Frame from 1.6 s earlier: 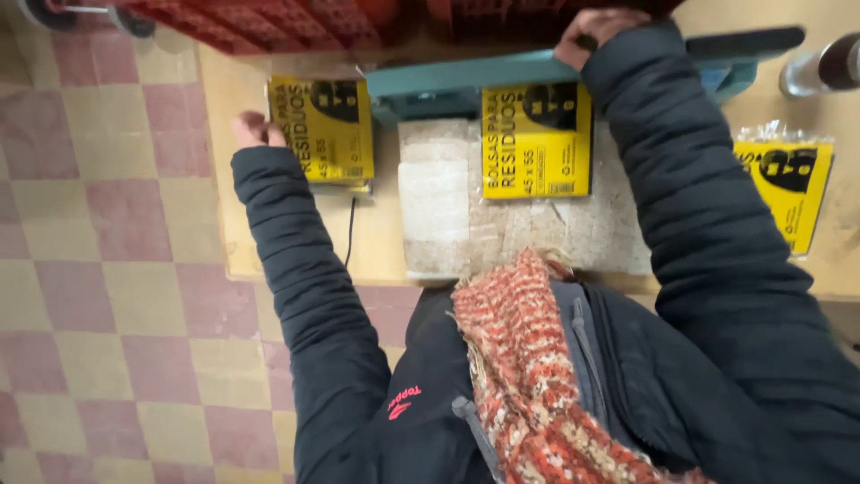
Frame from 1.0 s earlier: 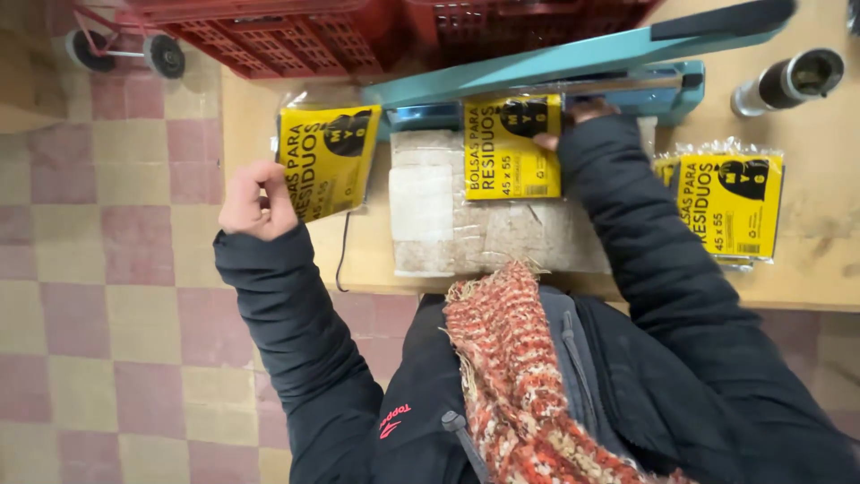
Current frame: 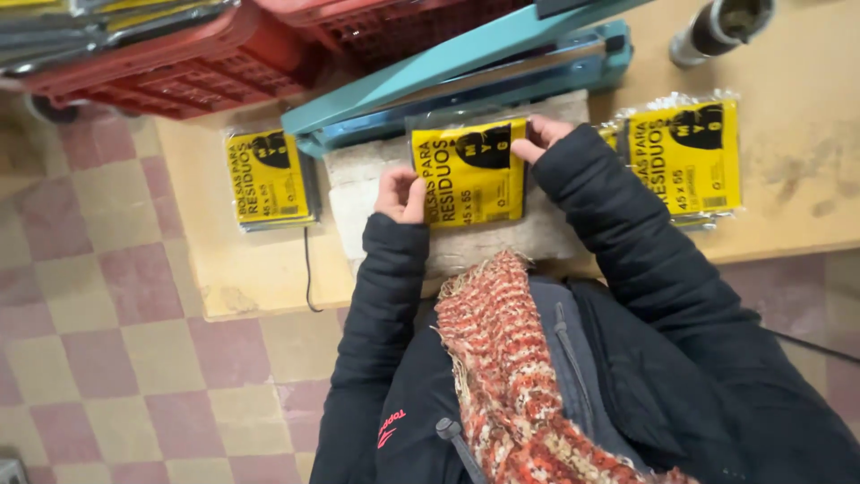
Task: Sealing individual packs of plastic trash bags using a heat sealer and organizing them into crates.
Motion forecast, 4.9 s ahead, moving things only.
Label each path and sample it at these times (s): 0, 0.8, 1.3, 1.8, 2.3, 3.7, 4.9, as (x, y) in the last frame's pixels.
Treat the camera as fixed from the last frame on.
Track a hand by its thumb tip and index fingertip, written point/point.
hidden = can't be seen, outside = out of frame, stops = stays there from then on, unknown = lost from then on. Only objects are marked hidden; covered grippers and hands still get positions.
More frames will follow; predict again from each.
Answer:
teal heat sealer with hinged arm: (464, 74) (464, 74) (444, 62) (453, 75) (460, 79) (465, 68) (465, 68)
yellow trash bag pack: (469, 172) (459, 153) (458, 145) (457, 140) (459, 150) (462, 141) (695, 147)
yellow trash bag pack: (267, 176) (267, 176) (267, 176) (267, 176) (266, 173) (254, 186) (452, 203)
left hand: (420, 182)/(414, 177) (400, 127)/(396, 115) (398, 113)/(391, 122) (399, 115)/(392, 126) (262, 167)/(242, 169) (213, 208)/(210, 206) (399, 212)/(402, 202)
right hand: (513, 148)/(503, 134) (490, 83)/(503, 81) (438, 51)/(449, 42) (457, 55)/(469, 40) (466, 60)/(477, 49) (503, 120)/(520, 105) (525, 180)/(521, 177)

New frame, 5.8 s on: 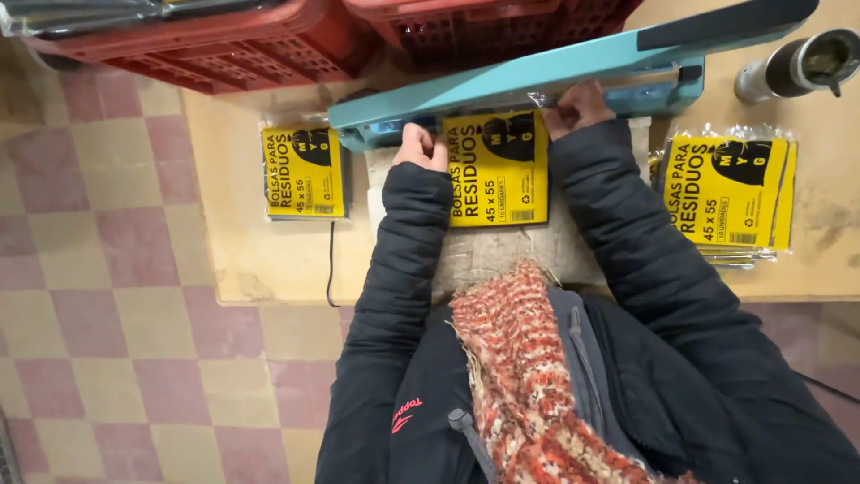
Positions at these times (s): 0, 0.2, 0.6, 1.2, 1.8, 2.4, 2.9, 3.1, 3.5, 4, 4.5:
teal heat sealer with hinged arm: (531, 86) (531, 86) (531, 86) (515, 99) (516, 101) (530, 103) (275, 101) stops
yellow trash bag pack: (497, 168) (498, 167) (499, 168) (498, 165) (498, 166) (510, 167) (514, 187) (567, 272) (604, 310) (594, 259) (542, 201)
left hand: (439, 142)/(427, 148) (441, 137)/(429, 146) (441, 135)/(432, 139) (445, 136)/(434, 143) (471, 166)/(446, 160) (481, 156)/(450, 133) (473, 181)/(463, 178) (503, 247)/(499, 240) (536, 282)/(532, 263) (542, 230)/(534, 212) (520, 289)/(498, 270)
right hand: (546, 114)/(557, 109) (546, 105)/(550, 97) (523, 108)/(522, 103) (508, 86)/(515, 68) (508, 90)/(517, 73) (529, 70)/(533, 61) (583, 161)/(581, 146) (594, 244)/(601, 198) (628, 255)/(622, 251) (601, 226)/(604, 193) (541, 197)/(552, 158)

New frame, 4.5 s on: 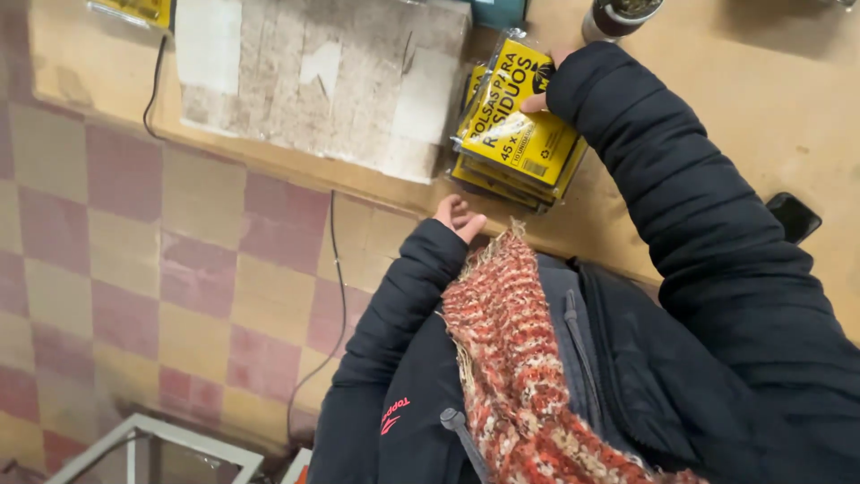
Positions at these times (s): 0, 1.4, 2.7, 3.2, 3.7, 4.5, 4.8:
stack of yellow trash bag packs: (517, 132) (549, 119) (640, 159) (651, 175) (648, 169) (628, 165) (626, 164)
left hand: (482, 213)/(463, 194) (480, 152)/(471, 45) (593, 154)/(615, 58) (601, 160)/(632, 116) (626, 155)/(649, 83) (610, 150)/(640, 91) (621, 152)/(646, 111)
right hand: (521, 113)/(539, 78) (591, 69)/(548, 87) (620, 145)/(618, 108) (635, 197)/(628, 164) (642, 203)/(630, 174) (649, 199)/(630, 176) (649, 207)/(628, 184)

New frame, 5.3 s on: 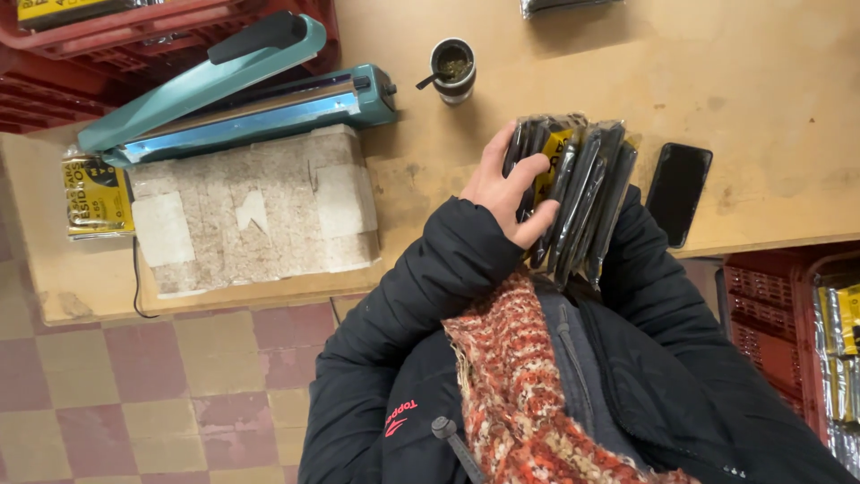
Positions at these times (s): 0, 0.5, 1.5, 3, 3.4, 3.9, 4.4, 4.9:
stack of yellow trash bag packs: (570, 196) (573, 199) (650, 167) (656, 130) (655, 125) (657, 111) (667, 18) outside
left hand: (550, 206)/(544, 158) (562, 215)/(548, 156) (604, 232)/(563, 129) (579, 168)/(572, 118) (626, 93)/(624, 77) (608, 79)/(620, 73) (635, 20)/(616, 2) (613, 113)/(627, 57)
right hand: (577, 152)/(552, 143) (582, 155)/(559, 146) (620, 216)/(616, 167) (677, 156)/(670, 117) (714, 105)/(686, 94) (688, 110)/(681, 87) (689, 19)/(679, 12) outside

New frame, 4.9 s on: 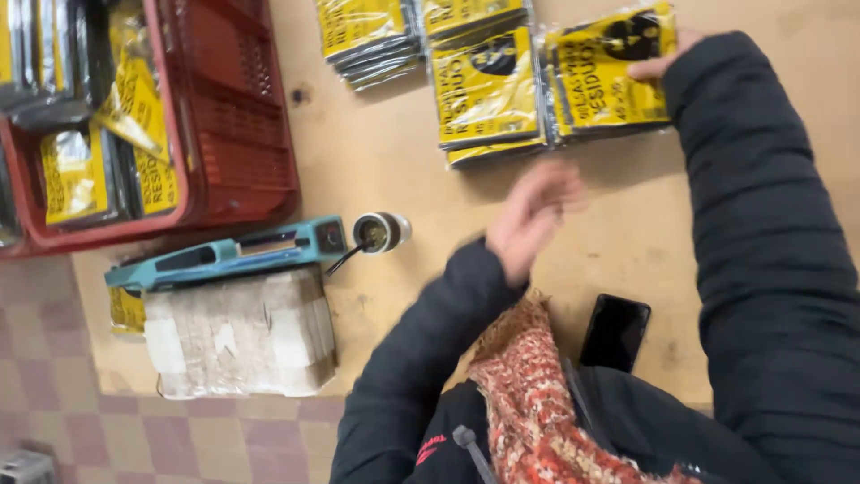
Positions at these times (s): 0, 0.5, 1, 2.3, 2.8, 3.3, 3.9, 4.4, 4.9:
stack of yellow trash bag packs: hidden hidden hidden (222, 5) (220, 2) (46, 295) (308, 336) (305, 306) (251, 308)
yellow trash bag pack: hidden hidden hidden hidden hidden hidden (337, 320) (334, 292) (318, 286)
left hand: (550, 217)/(558, 169) (312, 314)/(314, 309) (254, 251)/(235, 258) (188, 27)/(218, 32) outside (87, 292)/(92, 275) (320, 359)/(323, 346) (308, 315)/(292, 302) (282, 280)/(281, 280)
right hand: (627, 78)/(627, 58) (671, 265)/(655, 253) (476, 294)/(469, 283) unknown

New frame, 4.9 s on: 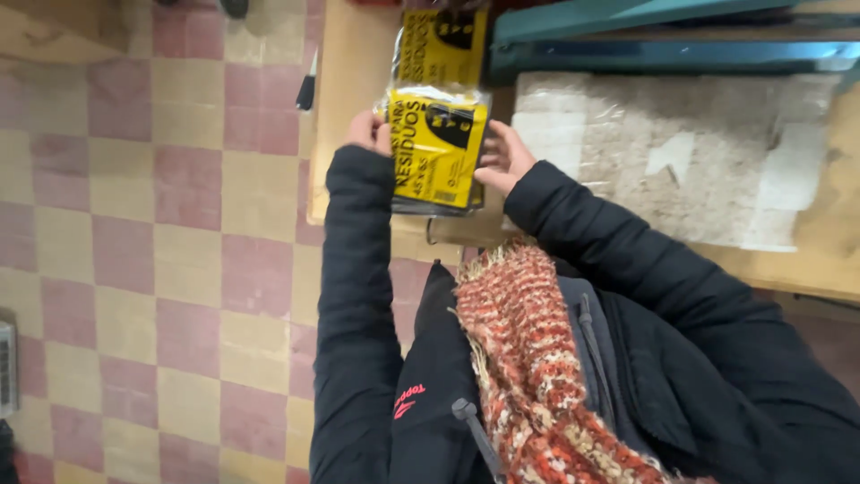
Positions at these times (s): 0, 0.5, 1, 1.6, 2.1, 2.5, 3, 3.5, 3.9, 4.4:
teal heat sealer with hinged arm: (679, 38) (679, 38) (679, 38) (679, 38) (594, 16) (606, 15) (608, 5) (607, 8) (607, 16) outside
yellow trash bag pack: (435, 148) (555, 146) (556, 119) (564, 102) (565, 102) (572, 102) stops
left hand: (389, 129)/(385, 129) (499, 127)/(501, 120) (508, 67)/(504, 63) (508, 63)/(497, 67) (511, 60)/(500, 64) (523, 74)/(511, 73) (525, 73)/(512, 75) (525, 74)/(514, 77) (535, 75)/(519, 75) (534, 89)/(523, 84)
right hand: (480, 175)/(490, 123) (613, 102)/(606, 101) (623, 56)/(624, 54) outside (591, 7)/outside (596, 11)/outside (596, 6)/outside (594, 8)/outside (597, 9)/outside (644, 4)/outside

